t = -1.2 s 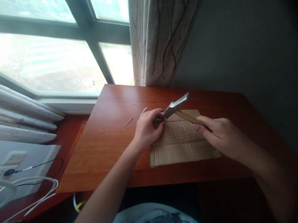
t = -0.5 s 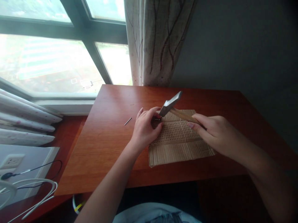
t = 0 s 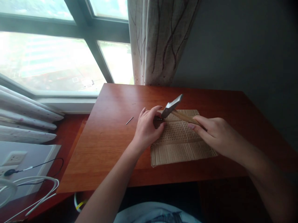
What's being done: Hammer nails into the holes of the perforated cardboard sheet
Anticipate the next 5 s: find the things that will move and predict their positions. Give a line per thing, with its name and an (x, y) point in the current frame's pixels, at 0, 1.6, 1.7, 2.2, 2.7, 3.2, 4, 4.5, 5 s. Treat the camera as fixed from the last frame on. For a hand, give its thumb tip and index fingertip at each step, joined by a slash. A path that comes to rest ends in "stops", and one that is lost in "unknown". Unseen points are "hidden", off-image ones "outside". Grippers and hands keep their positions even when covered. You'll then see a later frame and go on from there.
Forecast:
wooden-handled hammer: (188, 118) (246, 112) (264, 114) (277, 129) (272, 128) (269, 129) (264, 127) (260, 127) (220, 121)
steel nail: (129, 121) (129, 121) (129, 121) (130, 119) (131, 106) (165, 115) stops
left hand: (162, 124)/(163, 110) (156, 116)/(155, 105) (143, 110)/(142, 102) (129, 120)/(128, 122) (137, 111)/(132, 110) (164, 118)/(165, 117) stops
right hand: (189, 125)/(197, 133) (232, 120)/(234, 130) (243, 122)/(247, 130) (254, 126)/(254, 137) (249, 129)/(247, 138) (246, 130)/(245, 139) (242, 129)/(241, 139) (240, 129)/(238, 138) (215, 131)/(218, 135)

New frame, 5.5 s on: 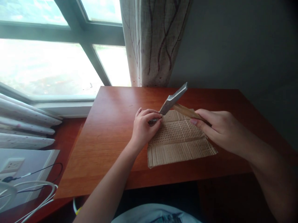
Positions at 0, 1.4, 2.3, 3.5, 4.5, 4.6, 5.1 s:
wooden-handled hammer: (190, 113) (188, 116) (190, 115) (193, 112) (187, 118) (185, 119) (185, 119)

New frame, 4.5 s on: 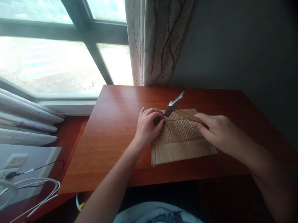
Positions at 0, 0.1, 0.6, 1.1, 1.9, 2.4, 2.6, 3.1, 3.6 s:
wooden-handled hammer: (189, 117) (187, 118) (187, 118) (188, 118) (198, 115) (226, 130) (214, 131) (204, 123) (198, 118)
left hand: (162, 120)/(163, 120) (162, 120)/(163, 120) (163, 121)/(163, 119) (163, 123)/(162, 118) (164, 123)/(163, 116) (158, 117)/(158, 106) (150, 112)/(147, 102) (148, 111)/(146, 103) (145, 109)/(142, 103)
right hand: (191, 123)/(196, 129) (190, 125)/(197, 130) (190, 125)/(196, 131) (191, 125)/(196, 130) (198, 123)/(200, 127) (218, 126)/(218, 120) (207, 127)/(208, 121) (199, 119)/(200, 112) (195, 117)/(193, 113)

